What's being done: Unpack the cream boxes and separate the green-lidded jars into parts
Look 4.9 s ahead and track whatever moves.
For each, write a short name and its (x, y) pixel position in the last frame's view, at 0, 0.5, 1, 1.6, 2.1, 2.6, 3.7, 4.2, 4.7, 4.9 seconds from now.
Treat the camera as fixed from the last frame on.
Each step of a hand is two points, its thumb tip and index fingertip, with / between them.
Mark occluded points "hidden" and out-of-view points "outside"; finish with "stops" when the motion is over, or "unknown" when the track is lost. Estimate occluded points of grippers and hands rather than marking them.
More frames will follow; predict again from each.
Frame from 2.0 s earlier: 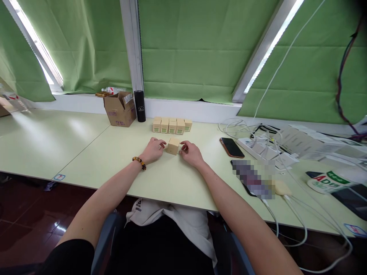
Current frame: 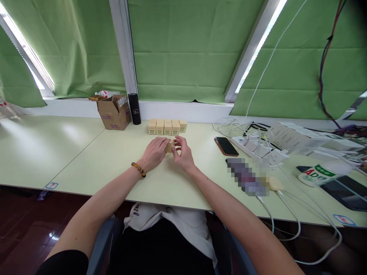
small cream carton: (170, 146) (170, 146) (171, 146) (170, 143) (169, 143) (168, 143) (169, 139) (159, 137) (164, 138) (169, 139)
left hand: (164, 150)/(171, 140) (163, 150)/(171, 141) (166, 150)/(172, 142) (167, 150)/(168, 136) (166, 150)/(171, 136) (163, 149)/(170, 135) (162, 146)/(167, 132) (159, 138)/(156, 129) (158, 137)/(163, 136) (162, 139)/(168, 138)
right hand: (171, 147)/(174, 137) (172, 148)/(174, 136) (172, 150)/(175, 137) (184, 141)/(186, 131) (185, 145)/(177, 140) (175, 145)/(174, 145) (186, 136)/(187, 139) (185, 143)/(184, 144) (174, 143)/(173, 139) (172, 144)/(169, 143)

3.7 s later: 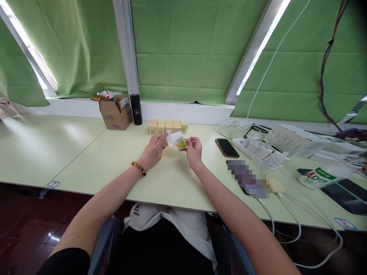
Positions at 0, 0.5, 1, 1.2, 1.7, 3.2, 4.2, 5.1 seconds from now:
small cream carton: (170, 140) (160, 138) (165, 139) (170, 139) (174, 137) (174, 137) (174, 139) (174, 144)
left hand: (163, 146)/(168, 133) (160, 138)/(158, 130) (160, 137)/(164, 137) (163, 139)/(169, 139) (170, 148)/(170, 134) (170, 147)/(170, 134) (169, 145)/(169, 137) (168, 142)/(168, 142)
right hand: (187, 137)/(188, 140) (185, 144)/(185, 145) (175, 143)/(174, 140) (173, 144)/(170, 144) (178, 139)/(177, 140) (176, 140)/(176, 141) (177, 139)/(180, 141) (174, 143)/(176, 143)

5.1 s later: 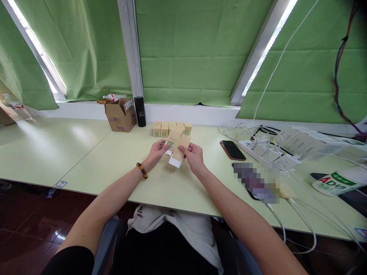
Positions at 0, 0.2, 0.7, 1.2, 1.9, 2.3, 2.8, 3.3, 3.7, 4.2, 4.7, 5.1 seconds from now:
small cream carton: (178, 146) (177, 146) (171, 141) (159, 130) (143, 143) stops
green jar lid: hidden hidden hidden (186, 149) (186, 149) (186, 149) (184, 148) (175, 151) (174, 150) (163, 140) stops
clear plastic jar body: hidden hidden hidden hidden hidden (185, 154) (182, 153) (176, 156) (176, 155) (179, 148) (187, 141) (198, 137)
left hand: (171, 144)/(171, 144) (173, 146)/(172, 147) (161, 143)/(165, 143) (154, 135)/(152, 135) (141, 144)/(137, 142) (141, 139)/(138, 138) (163, 143)/(166, 142) (173, 148)/(174, 146) (173, 148)/(172, 149) (161, 136)/(160, 139) stops
right hand: (178, 145)/(179, 145) (178, 145)/(179, 144) (173, 151)/(176, 147) (170, 154)/(171, 153) (175, 150)/(176, 151) (191, 147)/(194, 139) (181, 155)/(184, 149) (171, 158)/(173, 149) (171, 157)/(173, 148) (178, 153)/(179, 143) (190, 141)/(190, 138) (202, 137)/(198, 141)

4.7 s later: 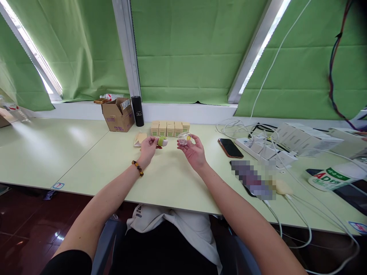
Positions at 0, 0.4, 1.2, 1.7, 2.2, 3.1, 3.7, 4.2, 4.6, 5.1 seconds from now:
green jar lid: (161, 141) (160, 142) (160, 141) (161, 142) (166, 147) (176, 141) (178, 147) (174, 144) (174, 142) (171, 144)
clear plastic jar body: (185, 140) (195, 136) (197, 145) stops
white inner jar cup: (165, 142) (165, 142) (165, 142) (166, 142) (171, 148) (176, 144) (174, 149) (175, 148) stops
left hand: (159, 137)/(159, 140) (159, 137)/(158, 140) (159, 137)/(159, 141) (163, 138)/(161, 141) (170, 144)/(167, 147) (171, 148)/(180, 136) (174, 152)/(178, 145) (175, 152)/(177, 143) (174, 150)/(174, 141) (172, 147)/(173, 141)
right hand: (187, 140)/(188, 137) (200, 136)/(196, 140) (198, 149)/(197, 141) (190, 146)/(191, 135) (170, 154)/(171, 142) (175, 148)/(177, 140) (175, 150)/(173, 142) (173, 151)/(174, 142) (174, 148)/(174, 140) (175, 150)/(172, 143)

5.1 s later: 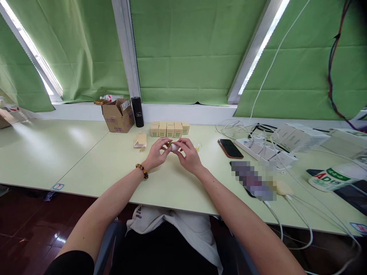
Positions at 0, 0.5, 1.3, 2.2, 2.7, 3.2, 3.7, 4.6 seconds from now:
green jar lid: (171, 144) (181, 142) (171, 146) (172, 146) (172, 146) (170, 143) (171, 144) (172, 140)
white inner jar cup: (175, 147) (175, 147) (174, 149) (174, 147) (178, 147) (188, 144) (187, 146) (186, 147)
left hand: (172, 148)/(173, 141) (166, 142)/(168, 140) (172, 148)/(174, 143) (170, 146)/(175, 148) (174, 152)/(176, 145) (169, 147)/(170, 139) (170, 148)/(170, 140) (173, 145)/(171, 137)
right hand: (175, 150)/(172, 144) (185, 140)/(181, 142) (174, 152)/(170, 143) (174, 150)/(171, 145) (175, 148)/(175, 146) (189, 146)/(186, 142) (189, 150)/(185, 143) (179, 150)/(178, 143)

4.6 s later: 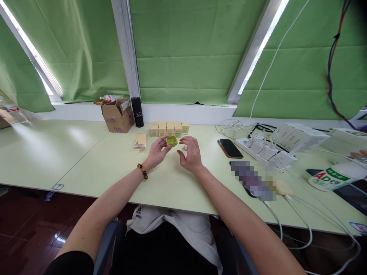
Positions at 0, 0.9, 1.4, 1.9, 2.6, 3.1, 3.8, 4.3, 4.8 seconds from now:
green jar lid: (171, 141) (176, 146) (176, 147) (175, 148) (174, 148) (173, 148) (172, 148) (165, 140) (162, 139)
left hand: (173, 145)/(170, 137) (172, 144)/(174, 147) (170, 146)/(173, 144) (169, 147)/(172, 148) (174, 150)/(175, 140) (173, 153)/(175, 144) (171, 152)/(176, 144) (166, 144)/(164, 135) (158, 136)/(162, 142)
right hand: (179, 150)/(178, 143) (176, 151)/(174, 140) (175, 151)/(174, 141) (174, 151)/(172, 141) (179, 152)/(172, 141) (178, 149)/(173, 148) (177, 148)/(174, 151) (181, 145)/(178, 147) (177, 149)/(174, 150)

